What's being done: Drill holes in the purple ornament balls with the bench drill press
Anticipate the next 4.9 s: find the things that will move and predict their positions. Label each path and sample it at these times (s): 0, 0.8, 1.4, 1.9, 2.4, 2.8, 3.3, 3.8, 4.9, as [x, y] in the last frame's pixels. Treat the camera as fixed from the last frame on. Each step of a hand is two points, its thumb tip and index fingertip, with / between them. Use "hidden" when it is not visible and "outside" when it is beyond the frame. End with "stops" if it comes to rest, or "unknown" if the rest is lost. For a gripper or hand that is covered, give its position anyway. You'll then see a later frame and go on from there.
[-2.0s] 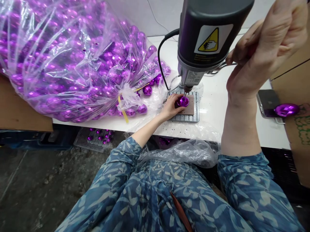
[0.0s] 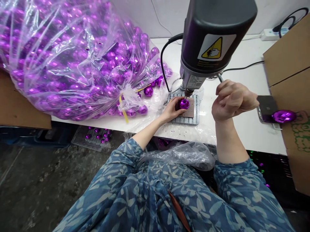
shiny purple ornament ball: [184, 104] [170, 140] hidden hidden hidden hidden hidden hidden hidden
shiny purple ornament ball: [148, 92] [148, 92] [145, 90] [156, 91] [170, 103] [176, 102] [182, 101] [185, 104] [184, 104]
drill press feed lever with red grip: [223, 82] [234, 64] [235, 63] [234, 63] [235, 66] [235, 66] [235, 67] [235, 68] [223, 82]
left hand: [186, 110]/[185, 99] [174, 149]/[175, 137] [152, 89]/[151, 86] [156, 88]/[154, 83] [169, 97]/[168, 96] [178, 101]/[173, 97] [183, 103]/[179, 97] [187, 110]/[184, 100] [188, 110]/[185, 101]
right hand: [237, 93]/[224, 102] [302, 9]/[263, 47] [297, 4]/[258, 47] [295, 8]/[260, 44] [291, 9]/[262, 49] [293, 11]/[260, 49] [293, 20]/[256, 47] [286, 14]/[248, 47] [246, 87]/[233, 97]

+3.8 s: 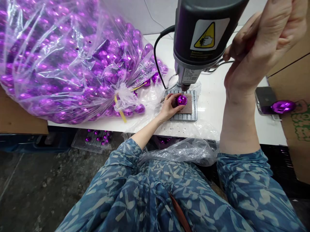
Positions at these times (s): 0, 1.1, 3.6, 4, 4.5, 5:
shiny purple ornament ball: [147, 82] [147, 82] [165, 103] [171, 101] [174, 97] [179, 97]
drill press feed lever with red grip: [232, 57] [220, 74] hidden [231, 50] stops
left hand: [185, 106]/[181, 96] [186, 106]/[182, 97] [162, 99]/[163, 95] [172, 100]/[169, 95] [175, 99]/[171, 92] [179, 101]/[176, 93]
right hand: outside/[245, 32] [244, 77]/[231, 89] unknown

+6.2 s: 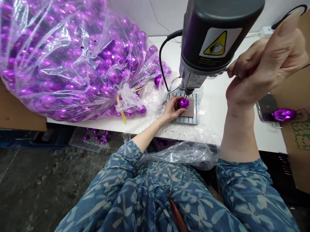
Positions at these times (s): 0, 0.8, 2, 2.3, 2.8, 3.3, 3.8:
drill press feed lever with red grip: [232, 68] [226, 78] [252, 42] [251, 41] [248, 45] [248, 44] [235, 65]
left hand: [186, 109]/[184, 98] [185, 110]/[184, 98] [183, 112]/[177, 101] [185, 107]/[180, 98] [181, 104]/[179, 96] [187, 109]/[184, 97] [187, 109]/[185, 98]
right hand: [295, 24]/[247, 58] [256, 78]/[240, 93] outside/[268, 25] outside/[265, 22] outside/[264, 8] outside/[266, 12] [309, 10]/[257, 51]

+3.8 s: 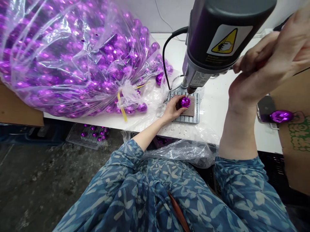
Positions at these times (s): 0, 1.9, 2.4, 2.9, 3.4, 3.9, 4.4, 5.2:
shiny purple ornament ball: [185, 102] [161, 147] hidden hidden hidden hidden hidden hidden
shiny purple ornament ball: [160, 79] [160, 79] [160, 76] [169, 99] [180, 99] [185, 102] [183, 100] [182, 100]
drill press feed lever with red grip: [241, 64] hidden [248, 53] [246, 53] [248, 56] stops
left hand: [188, 108]/[186, 97] [165, 149]/[165, 140] [164, 76]/[162, 74] [166, 98]/[165, 88] [181, 101]/[177, 95] [186, 108]/[185, 96] [186, 105]/[182, 96] [184, 102]/[181, 95]

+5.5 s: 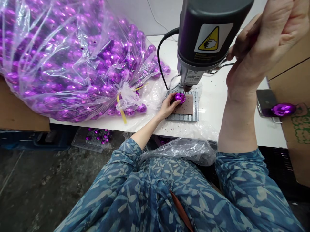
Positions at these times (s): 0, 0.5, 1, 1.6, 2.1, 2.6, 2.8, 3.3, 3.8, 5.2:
shiny purple ornament ball: [180, 98] [183, 100] [183, 100] [183, 101] [183, 101] [183, 101] [180, 102] [165, 144] hidden hidden
clear plastic bag of purple ornaments: [77, 60] [77, 60] [77, 60] [77, 60] [77, 60] [77, 60] [77, 60] [77, 60] [77, 60] [70, 52]
drill press feed lever with red grip: [233, 51] [234, 51] [233, 52] [223, 72] [220, 78] [235, 48] [237, 43] [246, 36] [243, 32] [252, 26]
left hand: [181, 100]/[179, 94] [185, 106]/[182, 96] [186, 106]/[182, 96] [186, 106]/[182, 97] [186, 106]/[182, 96] [186, 106]/[182, 96] [184, 107]/[178, 98] [165, 151]/[168, 146] [170, 151]/[171, 144] [99, 78]/[79, 79]
right hand: outside/[259, 31] outside/[263, 28] outside/[261, 36] [253, 65]/[237, 86] [231, 89]/[223, 95] outside/[263, 25] outside/[259, 16] outside/[257, 12] outside/[260, 13] outside/[257, 20]

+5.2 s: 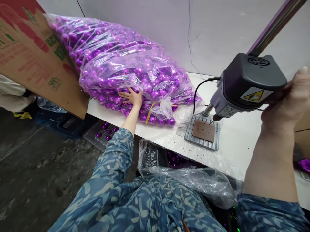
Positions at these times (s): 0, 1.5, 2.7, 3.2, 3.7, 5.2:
clear plastic bag of purple ornaments: [128, 71] [132, 75] [136, 75] [138, 75] [141, 76] [143, 77]
drill press feed lever with red grip: [279, 95] [274, 98] [271, 98] [271, 98] [272, 99] [275, 99]
left hand: [140, 92]/[126, 89] [152, 99]/[148, 91] [162, 94]/[167, 95] [160, 92]/[166, 92] [176, 105]/[177, 95] [182, 118]/[185, 109]
right hand: [306, 63]/[282, 93] [301, 64]/[285, 92] [297, 66]/[280, 91] [301, 65]/[280, 92] [304, 66]/[284, 91] outside/[285, 92]

